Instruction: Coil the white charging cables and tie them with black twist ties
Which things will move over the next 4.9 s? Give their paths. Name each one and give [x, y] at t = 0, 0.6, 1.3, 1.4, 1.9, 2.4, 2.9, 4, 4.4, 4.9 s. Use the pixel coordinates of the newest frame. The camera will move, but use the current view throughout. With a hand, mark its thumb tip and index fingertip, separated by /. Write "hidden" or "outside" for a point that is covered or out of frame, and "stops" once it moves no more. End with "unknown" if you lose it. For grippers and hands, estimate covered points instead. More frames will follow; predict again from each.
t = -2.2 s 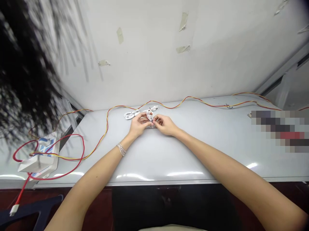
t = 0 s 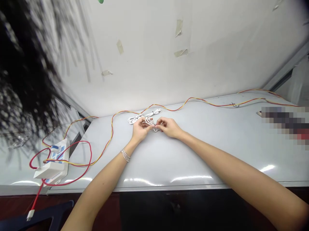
coiled white charging cable: [151, 124] [151, 122] [151, 128] [151, 128] [152, 123] [150, 125] [146, 126] [145, 128] stops
coiled white charging cable: [154, 113] [154, 113] [154, 113] [154, 113] [154, 113] [154, 113] [154, 113] [158, 118] [151, 118] [151, 121]
black twist tie: [153, 113] [153, 113] [153, 113] [153, 113] [153, 113] [153, 113] [153, 113] [158, 118] [152, 120] [153, 121]
left hand: [156, 126]/[149, 122] [139, 115]/[142, 120] [137, 120]/[138, 117] [137, 121]/[138, 118] [140, 120]/[140, 116] [148, 128]/[149, 124] [144, 129]/[146, 124] [147, 127]/[147, 127] [151, 121]/[150, 122] [153, 122]/[150, 124]
right hand: [155, 126]/[157, 126] [156, 126]/[155, 126] [156, 128]/[155, 125] [155, 128]/[155, 125] [156, 124]/[156, 121] [157, 126]/[155, 121] [159, 126]/[157, 116] [161, 120]/[160, 118] [152, 123]/[154, 122] [155, 122]/[155, 121]

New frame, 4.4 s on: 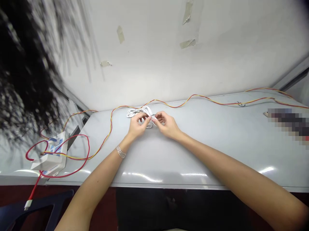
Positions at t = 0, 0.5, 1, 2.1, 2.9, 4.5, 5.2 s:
coiled white charging cable: [151, 114] [151, 118] [151, 119] [149, 119] [149, 118] [148, 117] [154, 120]

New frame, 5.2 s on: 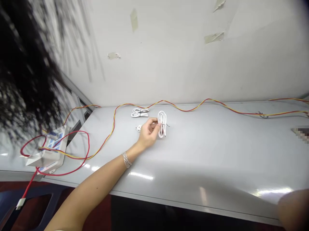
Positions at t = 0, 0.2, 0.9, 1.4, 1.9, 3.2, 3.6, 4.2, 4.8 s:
black twist tie: [165, 124] [166, 126] [168, 126] [175, 121] hidden hidden hidden hidden hidden
left hand: [162, 123]/[160, 122] [164, 124]/[162, 125] [166, 125]/[164, 123] [167, 128]/[166, 122] [167, 128]/[161, 124] [166, 129]/[165, 126] [165, 128]/[162, 128] [165, 127]/[164, 130] [167, 129]/[164, 128]

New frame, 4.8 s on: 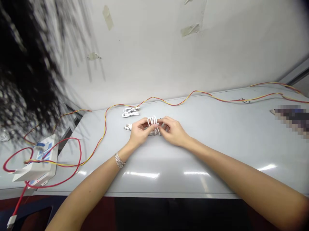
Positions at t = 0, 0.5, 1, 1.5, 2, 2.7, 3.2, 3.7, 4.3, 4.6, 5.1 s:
coiled white charging cable: [154, 125] [154, 124] [155, 124] [155, 122] [156, 123] [155, 127] [156, 130] [157, 123] [160, 122] [162, 120] [162, 120]
left hand: [158, 125]/[155, 125] [156, 122]/[156, 124] [154, 121]/[156, 123] [149, 118]/[150, 121] [158, 126]/[158, 124] [154, 127]/[155, 132] [158, 130]/[160, 135] [154, 120]/[151, 123] [159, 123]/[157, 126] [156, 122]/[147, 135] [151, 120]/[145, 128]
right hand: [159, 126]/[155, 124] [155, 130]/[154, 123] [156, 129]/[155, 123] [161, 124]/[159, 120] [155, 129]/[157, 124] [153, 137]/[152, 120] [152, 141]/[162, 137] [159, 130]/[160, 130] [156, 127]/[163, 130] [158, 125]/[165, 128] [157, 126]/[166, 128]

